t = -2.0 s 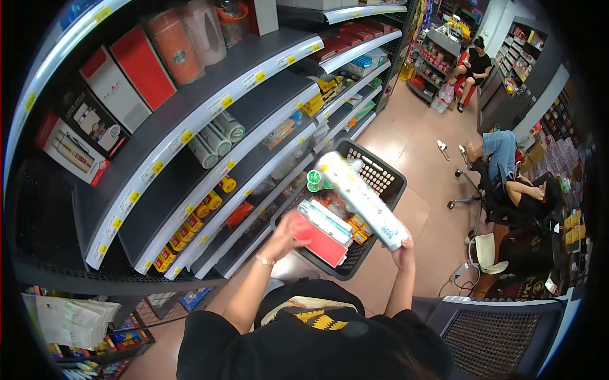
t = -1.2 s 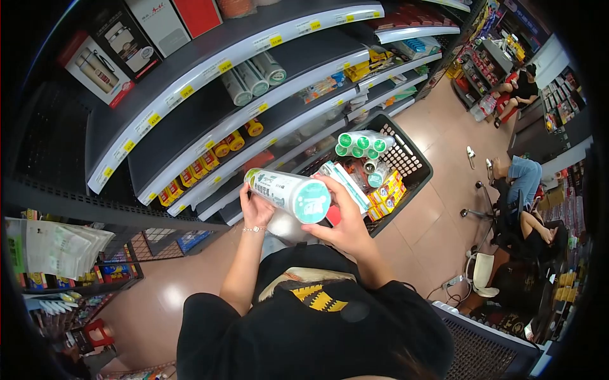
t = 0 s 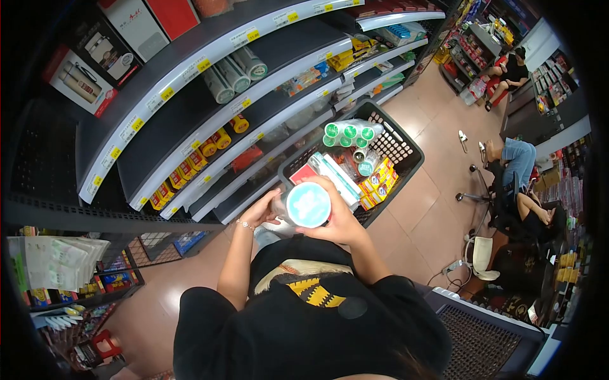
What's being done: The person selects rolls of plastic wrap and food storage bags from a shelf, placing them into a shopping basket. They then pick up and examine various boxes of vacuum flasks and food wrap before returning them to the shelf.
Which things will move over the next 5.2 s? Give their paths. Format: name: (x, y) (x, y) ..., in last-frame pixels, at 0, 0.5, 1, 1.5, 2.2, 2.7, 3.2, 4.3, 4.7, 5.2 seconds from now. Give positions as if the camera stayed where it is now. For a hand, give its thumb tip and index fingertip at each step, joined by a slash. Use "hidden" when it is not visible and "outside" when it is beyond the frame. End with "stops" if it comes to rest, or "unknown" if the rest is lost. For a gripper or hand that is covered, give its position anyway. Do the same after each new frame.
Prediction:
thick white cling film roll with teal ends: (304, 204) (304, 195) (283, 203) (203, 170) (183, 175) (175, 188) (203, 190) (173, 143) (178, 131) (178, 131)
left hand: (276, 188)/(280, 203) (284, 204)/(289, 180) (288, 221)/(275, 180) (241, 195)/(248, 196) (218, 195)/(218, 190) (158, 223)/(126, 206) (175, 223)/(149, 192) (168, 146)/(155, 129) (171, 135)/(167, 122) (162, 128)/(163, 121)
right hand: (299, 232)/(306, 181) (295, 219)/(306, 176) (275, 226)/(277, 181) (251, 212)/(257, 194) (230, 208)/(224, 195) (237, 191)/(251, 136) (265, 168)/(261, 155) (240, 170)/(238, 153) (176, 139)/(170, 117) (179, 136)/(175, 119)

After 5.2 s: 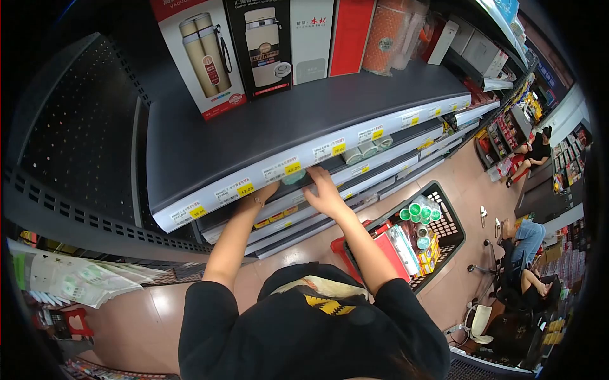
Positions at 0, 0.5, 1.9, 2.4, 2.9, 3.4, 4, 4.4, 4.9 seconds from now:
slim white cling film roll marked 30: (422, 231) (422, 231) (422, 231) (422, 231) (423, 229) (432, 232) (458, 243) (453, 240) (443, 240)
left hand: (278, 166)/(276, 157) (279, 181)/(281, 171) (334, 189)/(341, 182) (360, 223)/(365, 219) (334, 235)/(338, 219) (312, 204)/(308, 182) (314, 197)/(312, 176) (397, 237)/(396, 207) (394, 229)/(394, 208)
right hand: (307, 188)/(307, 166) (312, 196)/(305, 175) (393, 256)/(391, 250) (419, 247)/(425, 245) (416, 235)/(429, 227) (427, 235)/(436, 231) (466, 249)/(474, 248) (487, 262)/(487, 248) (486, 262)/(483, 243)

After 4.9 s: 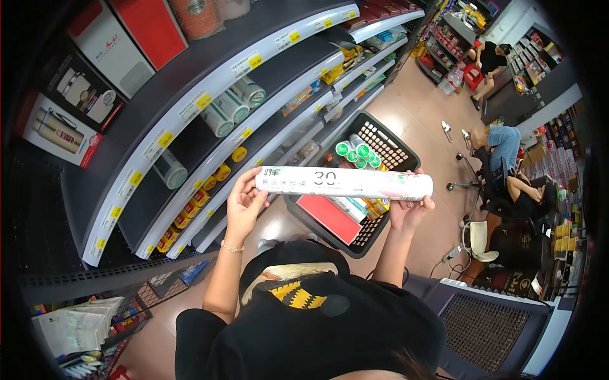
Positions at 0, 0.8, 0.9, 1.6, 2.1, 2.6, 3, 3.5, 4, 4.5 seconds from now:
slim white cling film roll marked 30: (344, 183) (297, 187) (295, 189) (290, 192) (293, 181) (287, 181) (262, 184) (235, 184) (280, 161) (286, 88)
left hand: (266, 191)/(259, 168) (222, 211)/(217, 199) (224, 214)/(219, 202) (231, 221)/(226, 209) (237, 218)/(224, 198) (233, 210)/(209, 188) (234, 210)/(212, 184) (255, 216)/(266, 194) (290, 193)/(303, 173) (265, 142)/(272, 118)
right hand: (427, 195)/(418, 169) (389, 167)/(371, 158) (385, 165)/(368, 157) (362, 160)/(348, 154) (370, 153)/(354, 149) (368, 157)/(353, 152) (340, 161)/(325, 162) (255, 229)/(275, 186) (291, 219)/(316, 201) (291, 118)/(302, 97)

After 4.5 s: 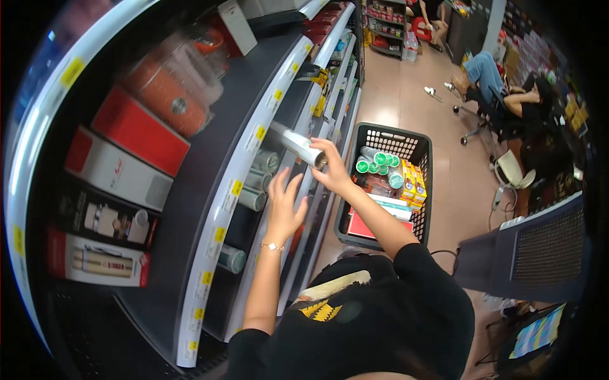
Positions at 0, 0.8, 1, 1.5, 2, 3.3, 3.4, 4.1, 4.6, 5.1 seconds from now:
slim white cling film roll marked 30: (298, 144) (269, 143) stops
three-roll pack of food bags with green ends: (378, 159) (378, 159) (378, 159) (378, 159) (378, 159) (383, 157) (383, 157) (399, 149) (451, 167) (397, 159)
left hand: (304, 198)/(300, 176) (272, 181)/(260, 156) (272, 183)/(260, 157) (273, 182)/(260, 156) (271, 182)/(268, 168) (355, 255)/(345, 237) (358, 261)/(345, 245) (365, 246)/(356, 234) (412, 208)/(405, 185) (390, 197)/(384, 186)
right hand: (313, 167)/(314, 145) (273, 150)/(269, 137) (273, 150)/(268, 141) (290, 153)/(282, 139) (365, 186)/(361, 182) (378, 171)/(385, 164) (376, 161)/(387, 157) (400, 154)/(407, 142) (476, 146)/(470, 137) (426, 200)/(426, 174)

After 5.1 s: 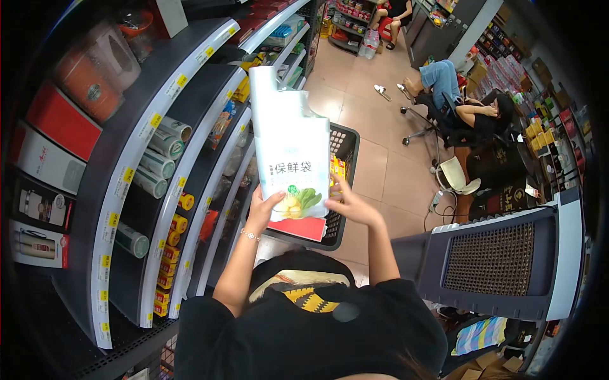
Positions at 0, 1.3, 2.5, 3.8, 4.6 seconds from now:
three-roll pack of food bags with green ends: (292, 152) (240, 155) (227, 82) (215, 78) (215, 78)
three-roll pack of food bags with green ends: (290, 157) (290, 157) (290, 157) (290, 157) (285, 139)
left hand: (283, 192)/(280, 180) (240, 192)/(235, 172) (206, 85)/(203, 84) (274, 181)/(276, 169) (258, 190)/(257, 179)
right hand: (328, 199)/(332, 171) (281, 177)/(280, 173) (206, 112)/(214, 89) (297, 171)/(305, 162) (290, 146)/(291, 132)

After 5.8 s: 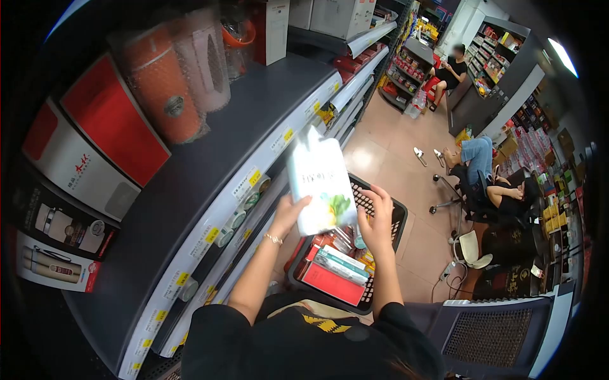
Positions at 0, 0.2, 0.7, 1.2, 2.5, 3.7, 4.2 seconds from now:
three-roll pack of food bags with green ends: (321, 182) (320, 160) (314, 134) (303, 135) (310, 124) stops
long white and teal food wrap box: (342, 264) (342, 264) (342, 264) (342, 264) (344, 265) (337, 293) (327, 333)
left hand: (310, 198)/(311, 195) (304, 164)/(304, 164) (307, 143)/(297, 139) (301, 150)/(293, 137) (319, 281)/(324, 265) (325, 293)/(322, 276) (317, 314)/(340, 303)
right hand: (363, 210)/(365, 193) (340, 207)/(349, 185) (313, 161)/(316, 147) (306, 143)/(310, 128) (350, 285)/(361, 270) (356, 306)/(348, 283) (348, 288)/(323, 268)

